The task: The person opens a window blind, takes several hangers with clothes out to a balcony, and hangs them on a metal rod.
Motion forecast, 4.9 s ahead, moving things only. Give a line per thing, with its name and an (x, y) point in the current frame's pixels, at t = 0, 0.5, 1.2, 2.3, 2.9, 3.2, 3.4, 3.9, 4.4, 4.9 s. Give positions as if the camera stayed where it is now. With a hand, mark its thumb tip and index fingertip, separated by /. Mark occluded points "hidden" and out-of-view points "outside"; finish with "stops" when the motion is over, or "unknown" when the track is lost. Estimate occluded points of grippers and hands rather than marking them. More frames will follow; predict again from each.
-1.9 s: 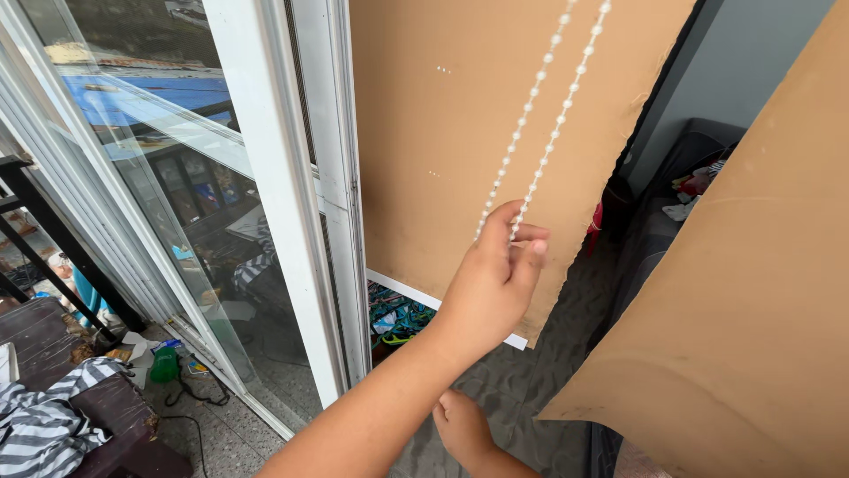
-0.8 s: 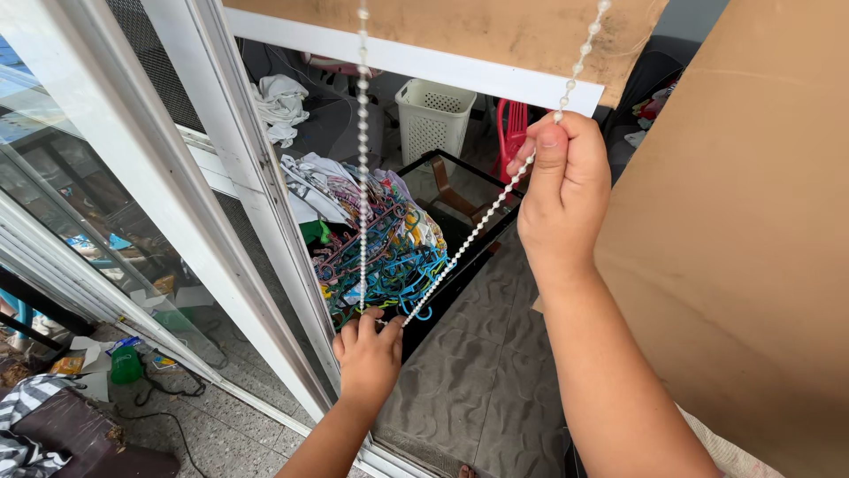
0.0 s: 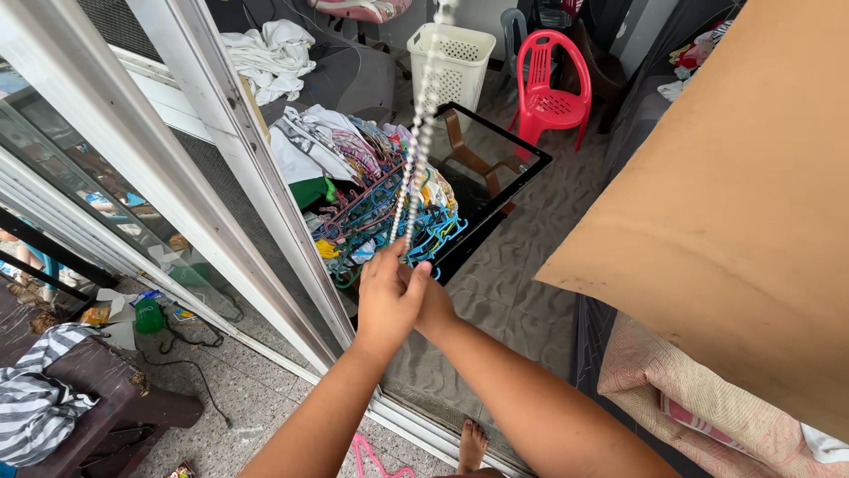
white beaded blind chain: (419, 159) (297, 168) hidden hidden hidden hidden hidden hidden hidden hidden
bunch of green, pink and blue hangers with colorful clothes: (348, 179) (348, 179) (348, 179) (355, 156) (358, 148) (352, 154) (353, 160) (354, 137) (338, 131) (343, 132)
left hand: (419, 263)/(401, 240) (343, 269)/(351, 278) (277, 174)/(304, 160) (395, 229)/(400, 208) (386, 211)/(389, 193) (392, 211)/(391, 195) (393, 217)/(393, 205) (375, 157)/(370, 141) (221, 49)/(225, 50) (328, 104)/(334, 111)
right hand: (389, 293)/(390, 283) (437, 265)/(429, 266) (551, 190)/(540, 192) (407, 214)/(407, 220) (407, 201)/(403, 209) (410, 226)/(405, 230) (402, 245)/(404, 252) (409, 246)/(408, 249) (396, 227)/(400, 232) (406, 222)/(409, 228)

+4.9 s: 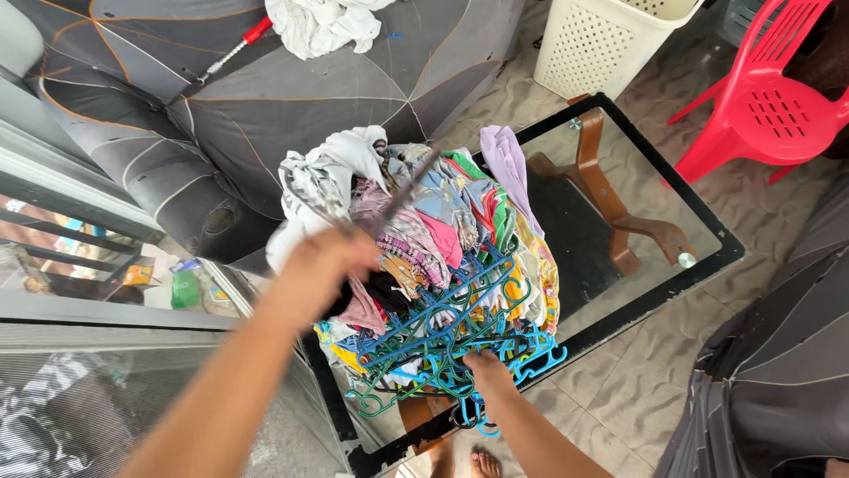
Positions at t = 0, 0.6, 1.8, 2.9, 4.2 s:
bunch of green, pink and blue hangers with colorful clothes: (391, 252) (392, 261) (391, 252) (390, 255) (397, 207)
left hand: (359, 254)/(371, 263) (447, 369)/(442, 359) (391, 367)/(375, 325) (422, 341)/(414, 333) unknown
right hand: (467, 359)/(469, 367) (489, 328)/(482, 331) (403, 338)/(393, 330) (452, 339)/(449, 324) (439, 231)/(421, 224)

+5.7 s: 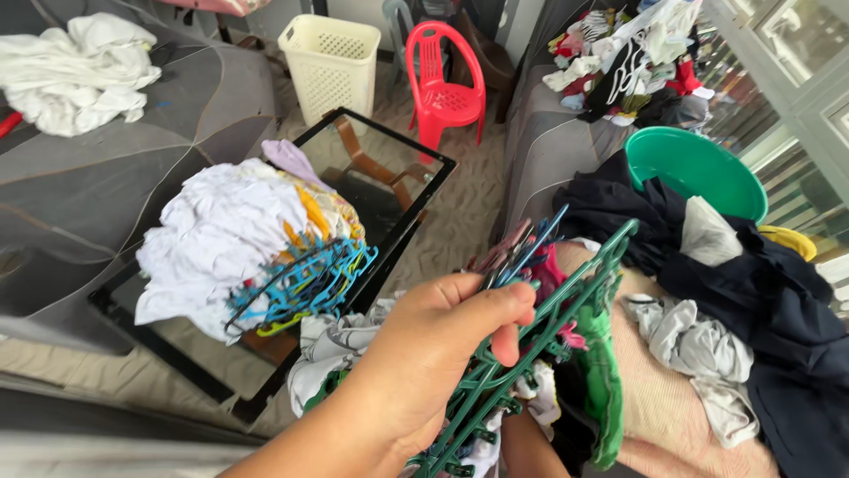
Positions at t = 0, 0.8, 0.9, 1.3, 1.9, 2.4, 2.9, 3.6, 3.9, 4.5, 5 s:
tan blind with loose curled edge: hidden outside outside outside outside (607, 333) (607, 333) hidden hidden hidden hidden
bunch of green, pink and blue hangers with colorful clothes: (497, 365) outside outside outside outside outside outside outside outside hidden outside
left hand: (517, 293)/(514, 329) outside outside outside outside outside outside outside unknown
right hand: (492, 307)/(477, 303) outside outside outside outside outside outside outside outside unknown

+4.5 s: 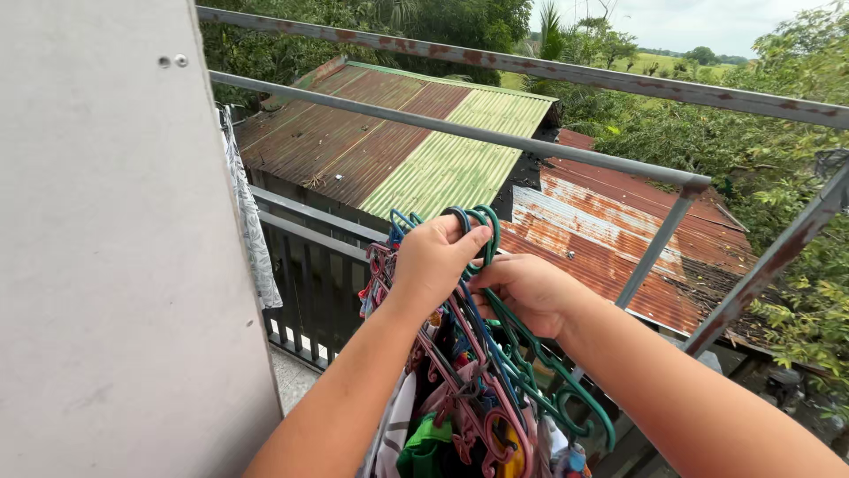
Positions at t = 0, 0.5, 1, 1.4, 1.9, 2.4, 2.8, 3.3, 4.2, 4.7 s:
bunch of green, pink and blue hangers with colorful clothes: (464, 378) (465, 245) (448, 244) (432, 240) (363, 225) (260, 193) (230, 184) (248, 165) (281, 174) (281, 174)
left hand: (487, 233)/(486, 238) (483, 109)/(466, 121) (466, 111)/(448, 120) (434, 121)/(420, 121) (354, 105)/(354, 110) (237, 77)/(240, 86) (180, 63)/(175, 50) (243, 72)/(250, 76) (376, 152)/(360, 136) (279, 438)/(243, 402)
right hand: (474, 280)/(470, 277) (459, 148)/(456, 160) (452, 141)/(445, 155) (428, 153)/(420, 166) (352, 134)/(346, 146) (242, 113)/(243, 126) (217, 107)/(232, 125) (242, 106)/(250, 116) (358, 167)/(350, 163) (253, 420)/(241, 423)

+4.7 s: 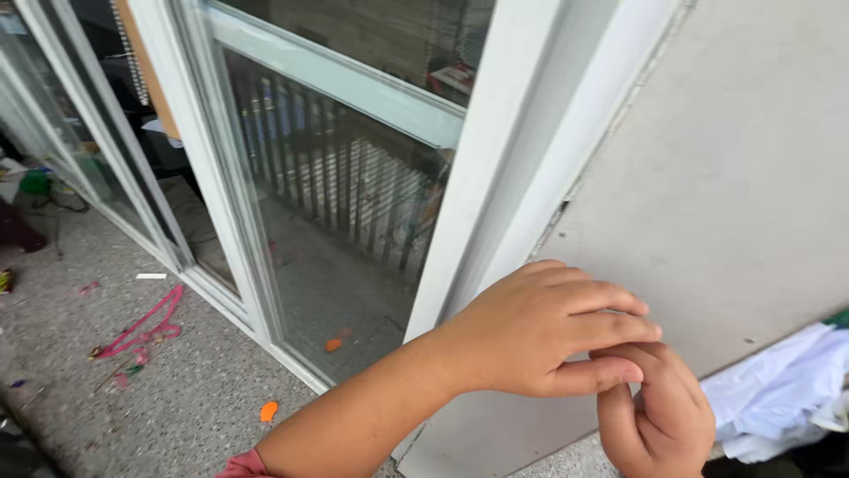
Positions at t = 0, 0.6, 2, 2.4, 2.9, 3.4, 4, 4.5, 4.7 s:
tan blind with loose curled edge: (149, 73) (149, 73) (300, 132) hidden hidden hidden hidden hidden hidden
bunch of blue, lime and black hangers with white and yellow clothes: hidden (193, 99) (193, 99) (193, 99) (193, 99) (228, 90) (223, 77) (222, 71) (222, 58)
left hand: (621, 376)/(638, 339) outside (89, 56)/(100, 57) (185, 121)/(189, 122) (213, 165)/(211, 168) (223, 135)/(228, 135) (221, 104)/(235, 102) (222, 97)/(230, 93) (215, 67)/(218, 65)
right hand: (615, 359)/(608, 352) (159, 240)/(158, 224) (298, 68)/(304, 70) (282, 130)/(286, 133) (244, 173)/(252, 181) (239, 128)/(240, 127) (230, 113)/(233, 113) (233, 103)/(234, 104) (228, 76)/(229, 77)

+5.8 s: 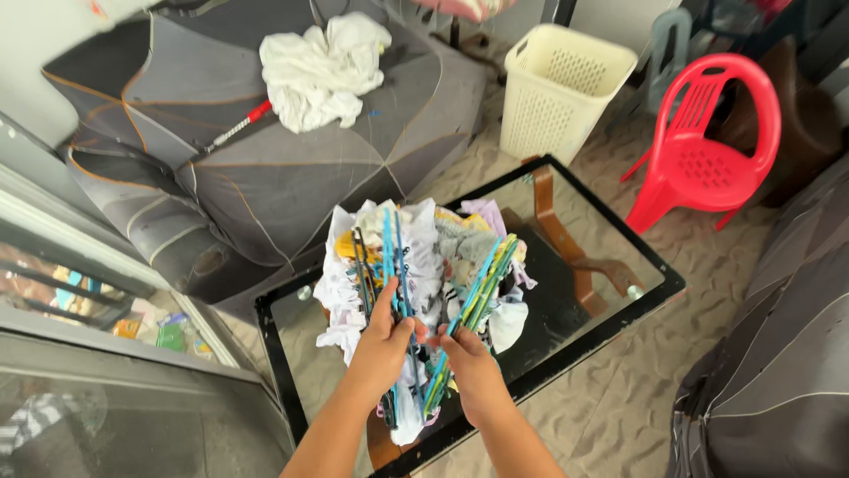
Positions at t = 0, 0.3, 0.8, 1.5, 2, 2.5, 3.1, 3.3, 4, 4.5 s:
bunch of blue, lime and black hangers with white and yellow clothes: (418, 292) (416, 271) outside outside outside hidden hidden hidden hidden hidden
left hand: (407, 321)/(392, 281) (411, 249)/(402, 185) unknown
right hand: (447, 333)/(439, 329) (495, 254)/(484, 246) unknown

